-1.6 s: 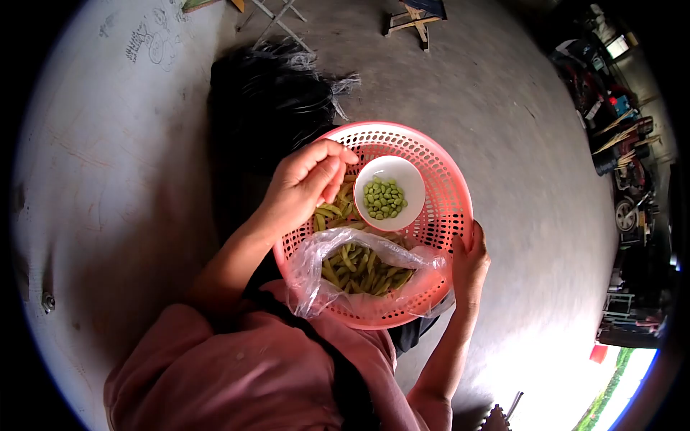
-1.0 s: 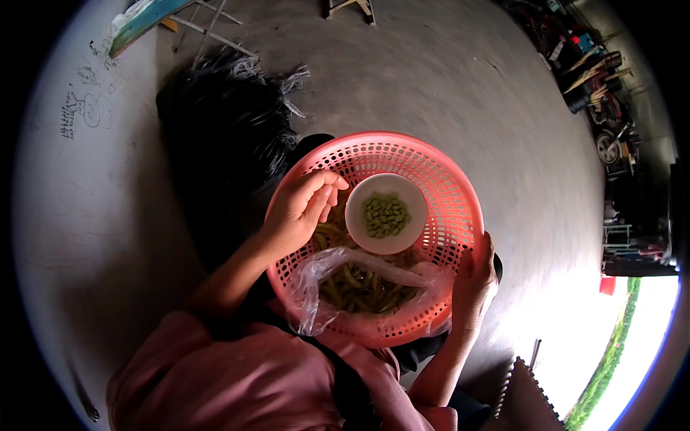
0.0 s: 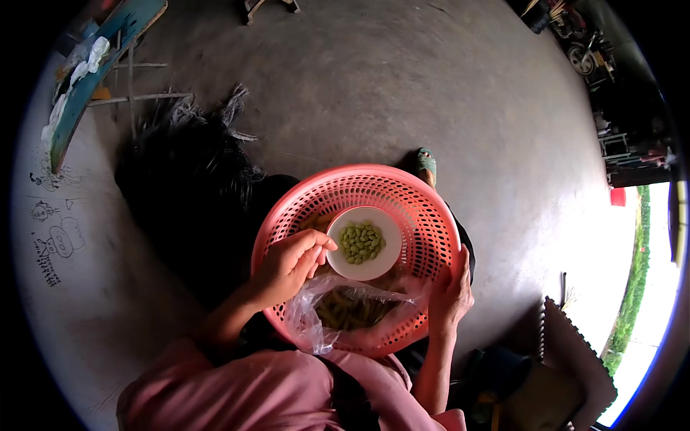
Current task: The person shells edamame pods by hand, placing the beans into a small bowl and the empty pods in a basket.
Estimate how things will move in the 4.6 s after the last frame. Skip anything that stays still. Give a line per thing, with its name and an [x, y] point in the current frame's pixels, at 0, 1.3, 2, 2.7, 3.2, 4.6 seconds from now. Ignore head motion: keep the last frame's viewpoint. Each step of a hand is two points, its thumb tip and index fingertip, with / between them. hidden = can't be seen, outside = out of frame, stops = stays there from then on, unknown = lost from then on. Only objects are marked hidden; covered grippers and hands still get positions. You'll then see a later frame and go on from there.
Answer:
clear plastic bag of edamame pods: [351, 308] [351, 308] [351, 308] [352, 295] [351, 296] [354, 287]
left hand: [319, 248]/[332, 250] [340, 234]/[349, 240] [339, 243]/[349, 248] [369, 238]/[380, 221] [386, 220]/[397, 211] [325, 273]/[333, 260]
right hand: [448, 267]/[466, 247] [442, 274]/[463, 258] [458, 293]/[464, 278] [358, 302]/[367, 294] [356, 311]/[364, 302] [379, 300]/[382, 289]

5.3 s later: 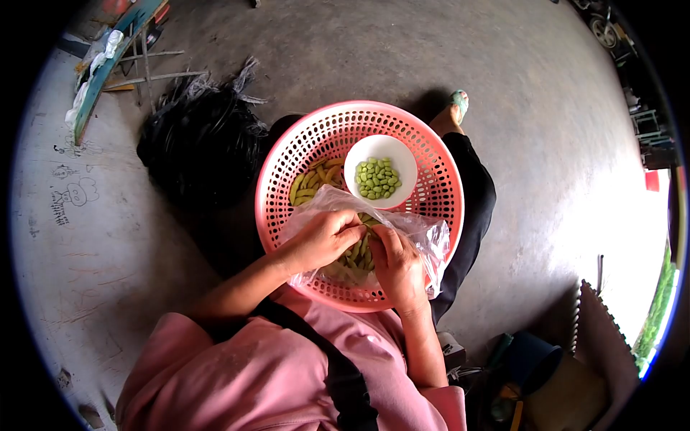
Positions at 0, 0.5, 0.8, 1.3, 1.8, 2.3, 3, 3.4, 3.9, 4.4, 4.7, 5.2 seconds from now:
green edamame pod: [367, 227] [363, 232] [363, 234] [369, 235] [377, 247] stops
left hand: [363, 230]/[358, 237] [358, 233]/[361, 242] [356, 235]/[355, 244] [359, 236]/[370, 240] [369, 241]/[371, 244] [372, 246]/[368, 250] [372, 249]/[369, 247] stops
right hand: [374, 242]/[377, 229] [370, 247]/[371, 235] [369, 251]/[369, 238] [379, 256]/[382, 248] [482, 306]/[490, 304] [448, 357]/[454, 375] [437, 355]/[454, 366] [438, 355]/[453, 366] [438, 356]/[461, 369] stops

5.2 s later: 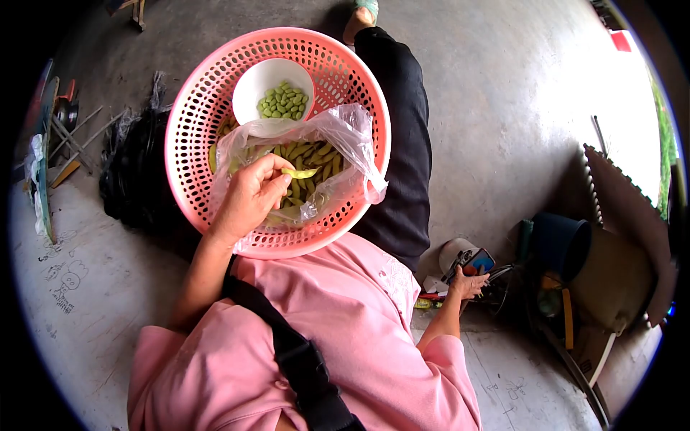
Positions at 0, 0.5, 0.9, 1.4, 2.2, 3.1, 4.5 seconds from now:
green edamame pod: [300, 172] [300, 174] [298, 175] [273, 182] [277, 161] [280, 157] [269, 166]
left hand: [289, 178]/[291, 175] [290, 178]/[291, 176] [288, 175]/[288, 180] [283, 179]/[286, 179] [273, 162]/[282, 165] [277, 165]/[282, 168] [267, 172]/[271, 166]
right hand: [458, 268]/[490, 275] [458, 268]/[488, 273] [475, 263]/[492, 269] [274, 196]/[265, 181] [284, 165]/[288, 163] [286, 167]/[291, 170] [285, 179]/[281, 169]

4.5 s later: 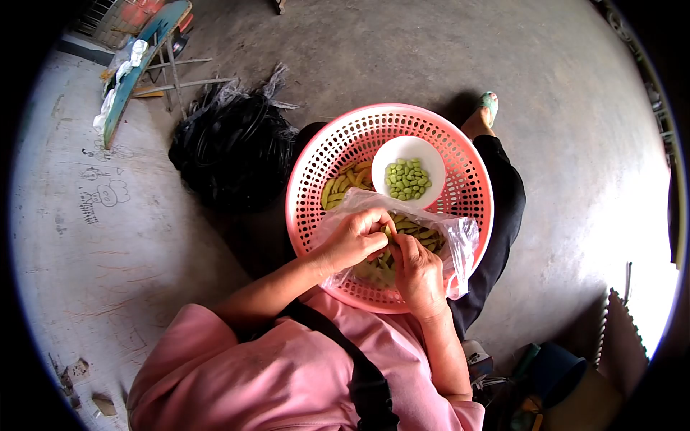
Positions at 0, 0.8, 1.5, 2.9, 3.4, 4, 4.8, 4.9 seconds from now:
left hand: [386, 238]/[393, 235] [382, 240]/[390, 234] [396, 241]/[399, 236] [393, 231]/[399, 235] [397, 173]/[407, 141] [396, 256]/[391, 260] [388, 244]/[391, 250] [386, 244]/[390, 251]
right hand: [396, 250]/[399, 242] [397, 248]/[400, 243] [405, 246]/[405, 241] [404, 242]/[412, 241] [393, 250]/[401, 248] [409, 243]/[412, 237] [400, 249]/[400, 243] [399, 250]/[400, 243]

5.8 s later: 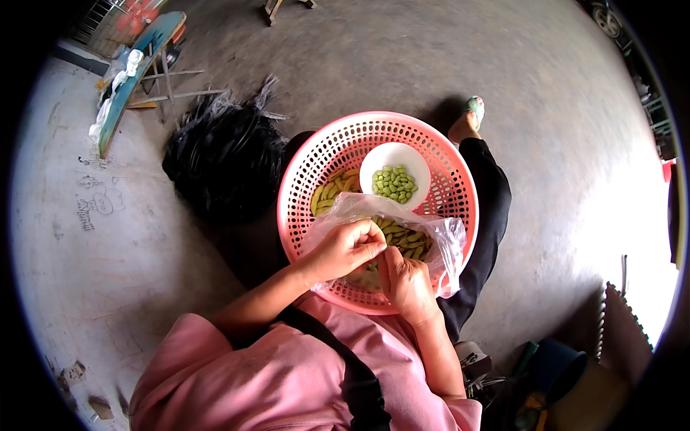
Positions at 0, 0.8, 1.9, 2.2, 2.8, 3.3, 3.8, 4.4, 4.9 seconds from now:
left hand: [383, 247]/[381, 245] [381, 253]/[381, 242] [367, 239]/[378, 241] [379, 126]/[400, 126] [420, 130]/[421, 122] [392, 245]/[379, 254] [388, 242]/[390, 242] [382, 247]/[387, 246] [384, 250]/[394, 247]
right hand: [385, 260]/[389, 262] [389, 262]/[386, 251] [387, 260]/[391, 258] [382, 261]/[390, 261] [384, 262]/[391, 261] [398, 249]/[400, 236] [393, 253]/[396, 234] [391, 255]/[394, 245] [400, 252]/[400, 242]

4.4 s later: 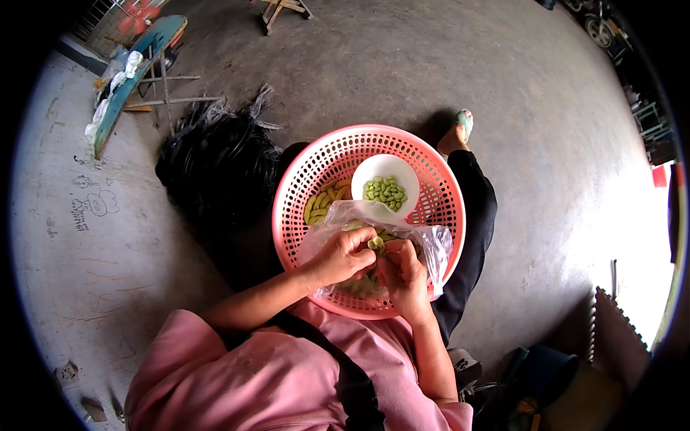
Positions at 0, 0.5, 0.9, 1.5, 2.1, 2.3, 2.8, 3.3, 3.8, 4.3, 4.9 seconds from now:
clear plastic bag of edamame pods: [374, 248] [374, 248] [374, 248] [374, 248] [374, 248] [374, 248] [374, 248] [374, 248] [374, 248] [371, 256] [379, 269]
green edamame pod: [376, 245] [378, 247] [387, 241] [387, 232] [387, 216] [326, 186] [320, 186] stops
left hand: [373, 254]/[378, 253] [375, 257]/[385, 253] [372, 236]/[368, 225] [375, 254]/[380, 255] [382, 256]/[380, 263] [382, 257]/[386, 245] [381, 268]/[379, 266] [378, 264]/[381, 264] [386, 165]/[402, 146] [354, 224]/[361, 190] [355, 241]/[366, 240]
right hand: [382, 262]/[384, 252] [390, 258]/[390, 249] [399, 255]/[402, 243] [383, 261]/[383, 248] [387, 242]/[396, 225] [336, 206]/[338, 180] [393, 263]/[397, 255] [380, 283]/[386, 277] [383, 281]/[388, 278] [388, 284]/[388, 282] [421, 259]/[427, 253]

